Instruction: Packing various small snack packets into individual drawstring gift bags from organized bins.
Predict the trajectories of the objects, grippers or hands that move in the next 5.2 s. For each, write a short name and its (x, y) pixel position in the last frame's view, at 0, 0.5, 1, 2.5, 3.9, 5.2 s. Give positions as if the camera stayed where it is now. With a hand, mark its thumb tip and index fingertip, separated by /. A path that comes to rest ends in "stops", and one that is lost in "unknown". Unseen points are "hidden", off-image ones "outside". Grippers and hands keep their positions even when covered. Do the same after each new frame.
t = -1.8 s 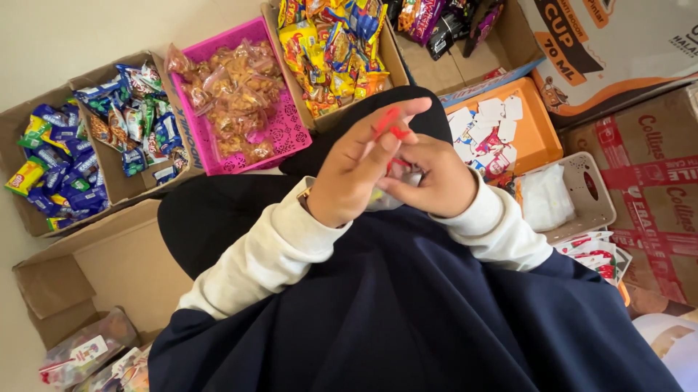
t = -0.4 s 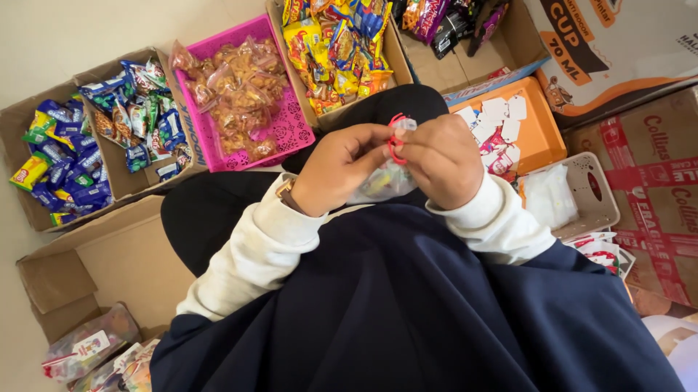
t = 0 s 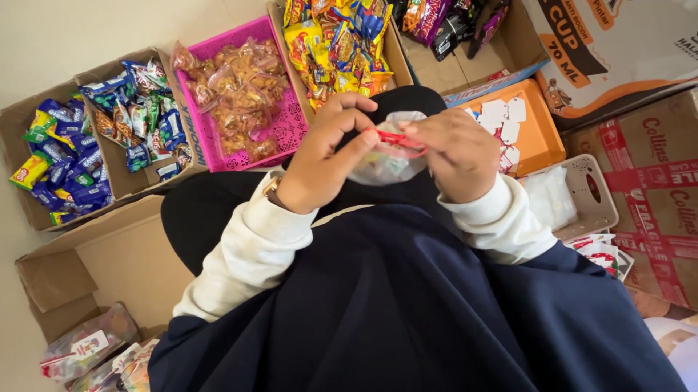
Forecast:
filled gift bag with red drawstring: (389, 156) (388, 181) (396, 169) (388, 172) (277, 189) (121, 374)
left hand: (374, 135)/(376, 144) (378, 142)/(370, 153) (382, 140)/(381, 144) (398, 169)/(380, 140) (301, 191)/(278, 153) (140, 368)/(112, 372)
right hand: (418, 134)/(407, 133) (415, 169)/(420, 159) (412, 155)/(411, 159) (427, 156)/(421, 177) (390, 205)/(389, 195) (389, 99)/(396, 104)

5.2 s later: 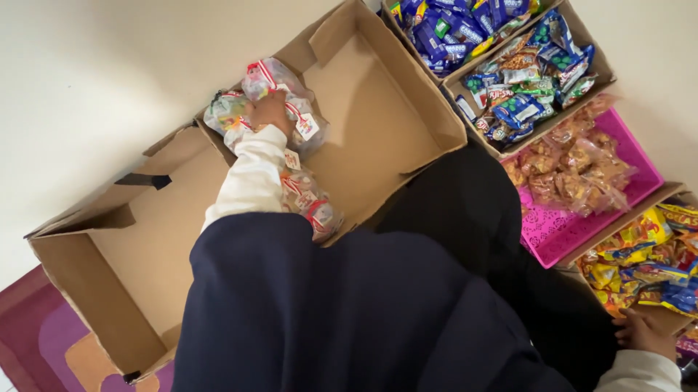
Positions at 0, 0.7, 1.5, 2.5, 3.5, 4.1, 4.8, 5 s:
filled gift bag with red drawstring: (300, 120) (301, 78) stops
left hand: (289, 120)/(281, 96) (344, 156)/(345, 146) (491, 142)/(478, 144) (523, 128)/(509, 113) (532, 140)/(516, 126) outside outside outside
right hand: (631, 309)/(623, 314) (641, 310)/(633, 314) outside outside outside outside outside outside

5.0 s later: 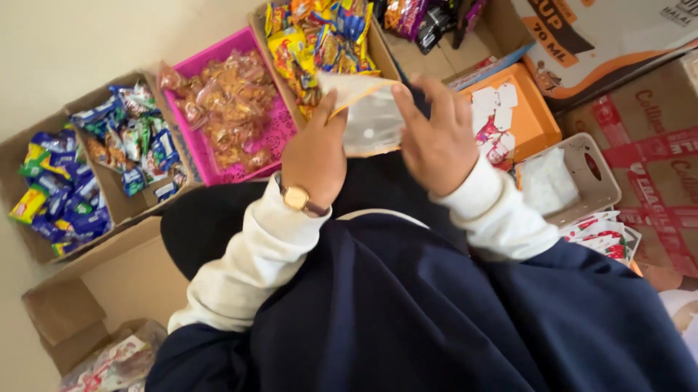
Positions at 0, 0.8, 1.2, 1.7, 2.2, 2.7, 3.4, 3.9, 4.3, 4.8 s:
daisy-print gift bag with orange drawstring: (365, 112) (330, 90) (324, 70) (323, 74) (332, 84) (341, 125) (307, 155) (310, 134) (311, 164) (278, 143)
black snack packet: (434, 26) (434, 26) (434, 26) outside (455, 1) (380, 62) (306, 165) (313, 141) (315, 166) (275, 135)
left hand: (339, 135)/(343, 115) (308, 118)/(305, 65) (302, 99)/(297, 50) (301, 101)/(297, 56) (305, 109)/(309, 61) (319, 146)/(322, 92) (314, 182)/(309, 125) (335, 200)/(350, 153) (338, 205)/(351, 157) (269, 172)/(256, 120)
right hand: (406, 128)/(393, 93) (441, 39)/(443, 36) (442, 21)/(439, 29) (439, 12)/(432, 22) (481, 10)/outside (395, 99)/(408, 19) (341, 176)/(338, 163) (366, 179)/(360, 160) (361, 173)/(357, 153) (325, 117)/(305, 108)

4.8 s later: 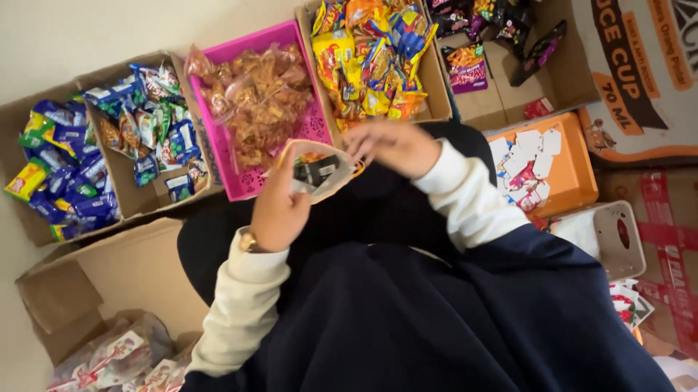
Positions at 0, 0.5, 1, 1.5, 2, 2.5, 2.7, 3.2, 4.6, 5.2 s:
daisy-print gift bag with orange drawstring: (314, 170) (323, 136) (325, 137) (322, 164) (333, 172) (340, 179) (340, 178) (351, 183) (308, 158) (291, 136)
black snack packet: (317, 170) (320, 129) (320, 132) (312, 160) (305, 185) (311, 193) (309, 195) hidden (309, 146) (292, 127)
orange and yellow snack packet: (407, 105) (399, 111) (388, 94) (348, 187) (346, 169) (356, 177) (351, 177) (344, 197) (310, 166) (291, 144)
blue snack packet: hidden hidden hidden hidden hidden (180, 186) (180, 186) (180, 186) (180, 186) (180, 169)
left hand: (299, 196)/(297, 144) (299, 164)/(303, 116) (303, 165)/(305, 114) (326, 191)/(332, 143) (300, 198)/(230, 167) (327, 199)/(309, 182) (330, 200)/(308, 179) (310, 203)/(272, 173) (243, 168)/(231, 146) (211, 156)/(209, 131)
right hand: (365, 147)/(346, 134) (394, 119)/(406, 97) (389, 102)/(406, 91) (351, 219)/(332, 172) (356, 185)/(358, 148) (371, 178)/(372, 154) (379, 156)/(383, 174) (361, 190)/(364, 185) (336, 176)/(316, 126) (318, 157)/(296, 109)

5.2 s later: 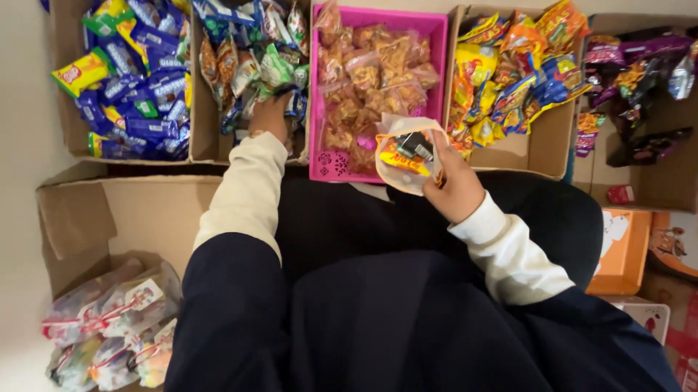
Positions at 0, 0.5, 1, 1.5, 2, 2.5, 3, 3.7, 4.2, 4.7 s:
daisy-print gift bag with orange drawstring: (409, 154) (401, 168) (415, 221) (410, 239) (417, 242) (409, 241) (400, 226) (329, 155) (320, 140) (319, 152)
black snack packet: (414, 145) (409, 159) hidden hidden hidden (418, 234) (413, 221) (340, 147) (328, 131) (332, 140)
orange and yellow snack packet: (404, 161) (397, 177) (413, 237) (420, 257) (423, 259) (411, 260) (408, 246) (320, 172) (311, 154) (308, 164)
blue snack packet: (282, 144) (300, 131) (405, 231) (408, 238) (409, 243) (396, 243) (395, 234) (319, 158) (312, 143) (312, 153)
yellow and green snack packet: hidden hidden hidden hidden hidden hidden hidden (193, 73) (196, 73) (238, 157)
left hand: (283, 121)/(290, 94) (295, 146)/(292, 120) (400, 224)/(396, 226) (396, 264)/(393, 212) (397, 229)/(387, 230) (404, 281)/(394, 252) (389, 254)/(385, 249) (183, 129)/(167, 113) (203, 84)/(195, 78) (226, 168)/(226, 152)
right hand: (425, 185)/(432, 131) (422, 198)/(428, 143) (421, 249)/(413, 209) (439, 263)/(429, 221) (436, 269)/(424, 222) (434, 259)/(426, 217) (428, 242)/(415, 200) (364, 182)/(344, 129) (360, 166)/(335, 110) (355, 185)/(340, 122)

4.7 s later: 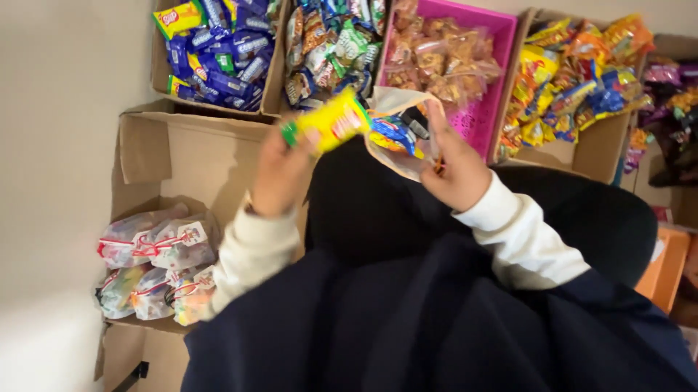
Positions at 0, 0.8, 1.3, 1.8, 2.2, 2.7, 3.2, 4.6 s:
daisy-print gift bag with orange drawstring: (400, 132) (455, 201) (435, 245) (437, 246) (431, 253) (419, 238) (428, 240) (423, 254)
blue snack packet: (394, 132) (406, 195) (416, 245) (411, 240) (407, 236) (403, 232) hidden hidden
yellow and green snack packet: (327, 123) (430, 229) (451, 259) (452, 264) (442, 263) (434, 233) (436, 230) hidden
left hand: (311, 133)/(310, 119) (424, 231)/(413, 219) (417, 260)/(408, 260) (427, 273)/(418, 268) (424, 272)/(416, 268) (418, 276)/(421, 236) (390, 234)/(397, 224) (419, 243)/(411, 241)
right hand: (426, 171)/(431, 104) (421, 248)/(439, 190) (451, 263)/(442, 224) (452, 251)/(453, 244) (452, 252)/(446, 241) (451, 247)/(440, 237) (479, 219)/(475, 209) (435, 258)/(436, 242)

